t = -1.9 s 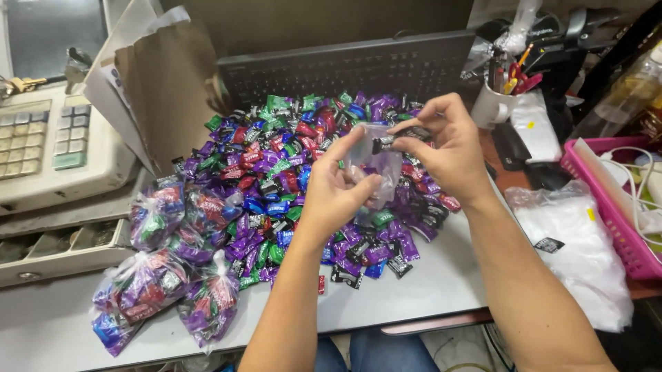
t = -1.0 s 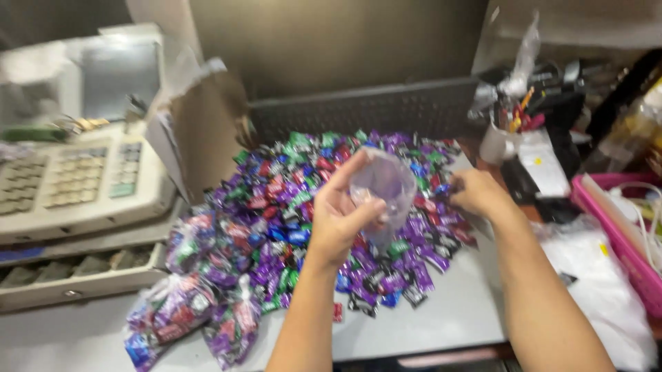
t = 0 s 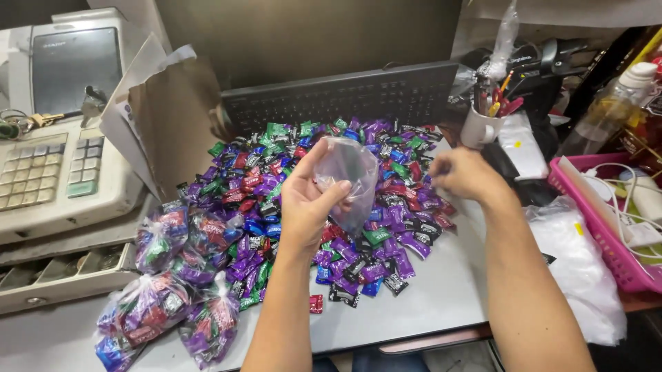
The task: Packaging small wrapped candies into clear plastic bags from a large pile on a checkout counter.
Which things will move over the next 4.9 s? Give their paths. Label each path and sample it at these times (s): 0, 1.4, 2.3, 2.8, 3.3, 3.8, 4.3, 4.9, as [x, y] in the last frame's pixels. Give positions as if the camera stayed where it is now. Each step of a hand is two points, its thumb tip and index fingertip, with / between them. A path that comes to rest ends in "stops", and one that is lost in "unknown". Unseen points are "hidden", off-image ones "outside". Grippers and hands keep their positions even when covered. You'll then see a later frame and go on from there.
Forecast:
clear plastic bag: [346, 183] [370, 186] [361, 186] stops
left hand: [346, 185]/[320, 141] [373, 203]/[354, 150] [365, 197]/[344, 143] [371, 202]/[350, 148] [363, 197]/[342, 145] [366, 202]/[347, 151] [363, 195]/[340, 143] [367, 200]/[347, 148]
right hand: [434, 185]/[431, 179] [400, 146]/[384, 133] [427, 169]/[428, 174] [379, 171]/[367, 160] [431, 190]/[429, 174] [398, 147]/[408, 131] [431, 159]/[434, 150] [409, 193]/[406, 175]

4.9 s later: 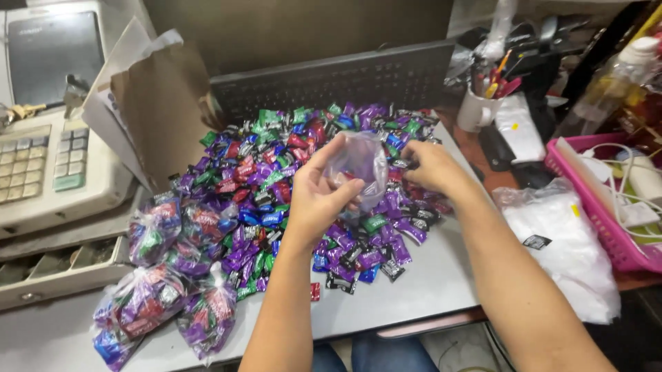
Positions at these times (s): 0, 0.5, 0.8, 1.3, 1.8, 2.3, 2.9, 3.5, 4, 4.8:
right hand: [405, 176]/[402, 158] [406, 175]/[397, 161] [416, 141]/[413, 125] [407, 168]/[411, 146] [424, 175]/[414, 156] [412, 125]/[429, 111] [420, 180]/[418, 171] [403, 177]/[413, 151] [413, 119]/[410, 97] [438, 156]/[436, 153]

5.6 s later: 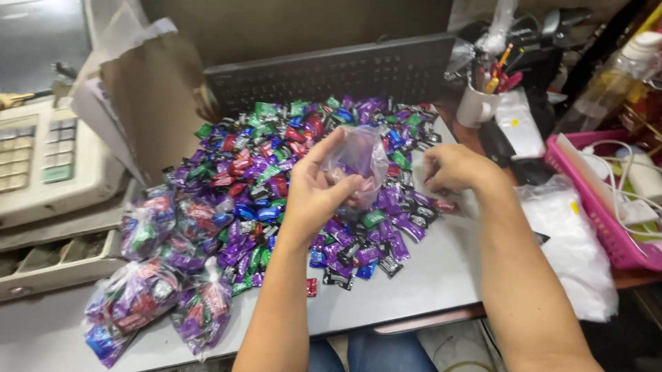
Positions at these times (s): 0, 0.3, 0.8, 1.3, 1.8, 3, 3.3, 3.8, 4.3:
clear plastic bag: [356, 167] [361, 169] [355, 167] [352, 170] [366, 181] [301, 143] [303, 132] [366, 193] [362, 198]
red wrapped candy: [437, 186] [404, 128] hidden hidden hidden hidden hidden hidden hidden
left hand: [359, 179]/[337, 122] [364, 183]/[344, 130] [357, 178]/[335, 127] [347, 161]/[330, 120] [358, 161]/[350, 151] [325, 144]/[334, 152] [333, 166]/[329, 163] [349, 161]/[360, 151] [346, 164]/[349, 156]
right hand: [432, 190]/[425, 181] [406, 129]/[442, 132] [409, 181]/[401, 170] [375, 168]/[368, 168] [367, 186]/[364, 163] [354, 157]/[349, 154] [345, 167]/[349, 167] [363, 153]/[358, 148] [362, 169]/[372, 150]

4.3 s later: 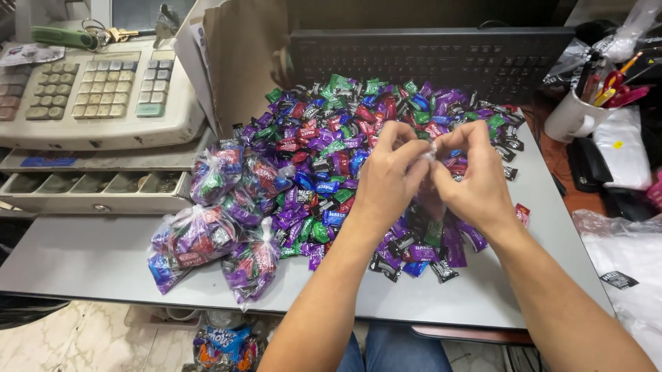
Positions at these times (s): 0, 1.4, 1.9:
clear plastic bag: [429, 194] [447, 198] [328, 215]
left hand: [420, 155]/[427, 148] [449, 168]/[431, 181] [299, 181]/[304, 204]
right hand: [434, 165]/[453, 147] [472, 135]/[465, 139] [383, 220]/[368, 202]

